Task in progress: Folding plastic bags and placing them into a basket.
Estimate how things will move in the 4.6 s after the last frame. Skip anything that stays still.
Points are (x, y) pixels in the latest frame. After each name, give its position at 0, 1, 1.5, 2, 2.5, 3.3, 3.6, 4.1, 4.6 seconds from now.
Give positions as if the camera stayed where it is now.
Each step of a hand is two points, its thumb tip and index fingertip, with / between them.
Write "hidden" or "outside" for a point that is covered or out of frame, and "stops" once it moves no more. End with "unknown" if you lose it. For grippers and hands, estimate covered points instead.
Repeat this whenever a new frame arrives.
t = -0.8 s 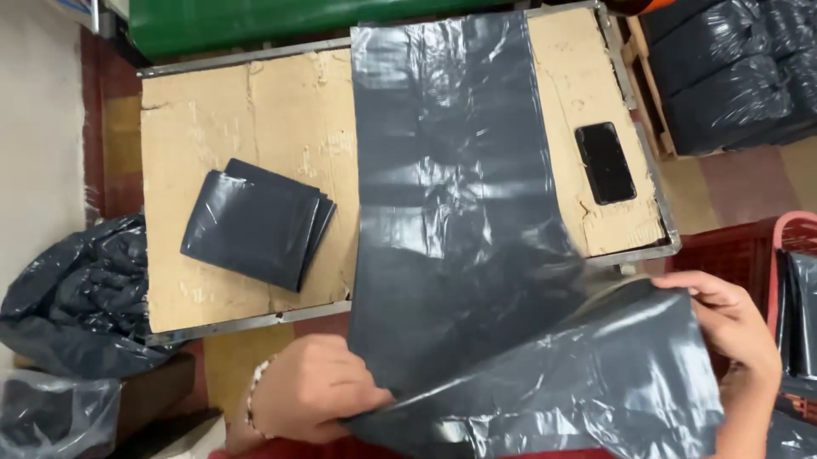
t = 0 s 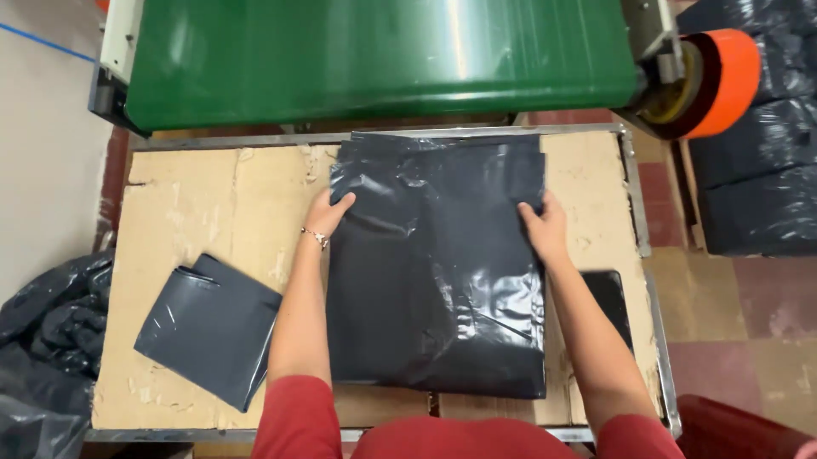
large black plastic bag: (438, 265) (421, 314) (422, 320) (441, 330) (483, 323) (450, 328) (430, 351) (247, 321) (231, 316)
stack of folded black plastic bags: (211, 330) (211, 330) (211, 330) (211, 330) (211, 330) (194, 331) (240, 315) (192, 333) hidden
left hand: (357, 197)/(349, 195) (322, 216)/(355, 230) (354, 321)/(335, 289) (422, 402)/(419, 394) (435, 293)/(419, 293) (241, 304)/(219, 285) (179, 303)/(175, 298) (116, 314)/(155, 293) (168, 315)/(161, 300)
right hand: (520, 204)/(529, 198) (519, 309)/(514, 310) (514, 377)/(506, 356) (406, 409)/(409, 390) (511, 378)/(495, 374) (495, 338)/(505, 333) (461, 362)/(472, 358) (267, 335)/(283, 323) (280, 317)/(290, 307)

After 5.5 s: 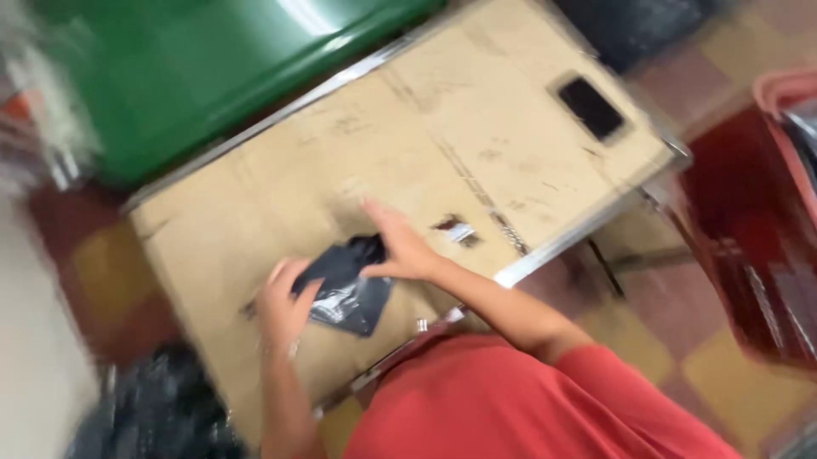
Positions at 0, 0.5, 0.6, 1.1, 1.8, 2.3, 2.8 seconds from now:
large black plastic bag: (345, 286) (685, 178) (808, 148) (799, 157) outside outside outside
left hand: (321, 279)/(310, 263) (574, 241)/(559, 214) (621, 218)/(611, 202) (791, 127)/(781, 120) outside/(812, 110) outside/(814, 115) outside
right hand: (363, 280)/(361, 211) (752, 190)/(742, 195) outside outside outside outside (811, 145)/outside

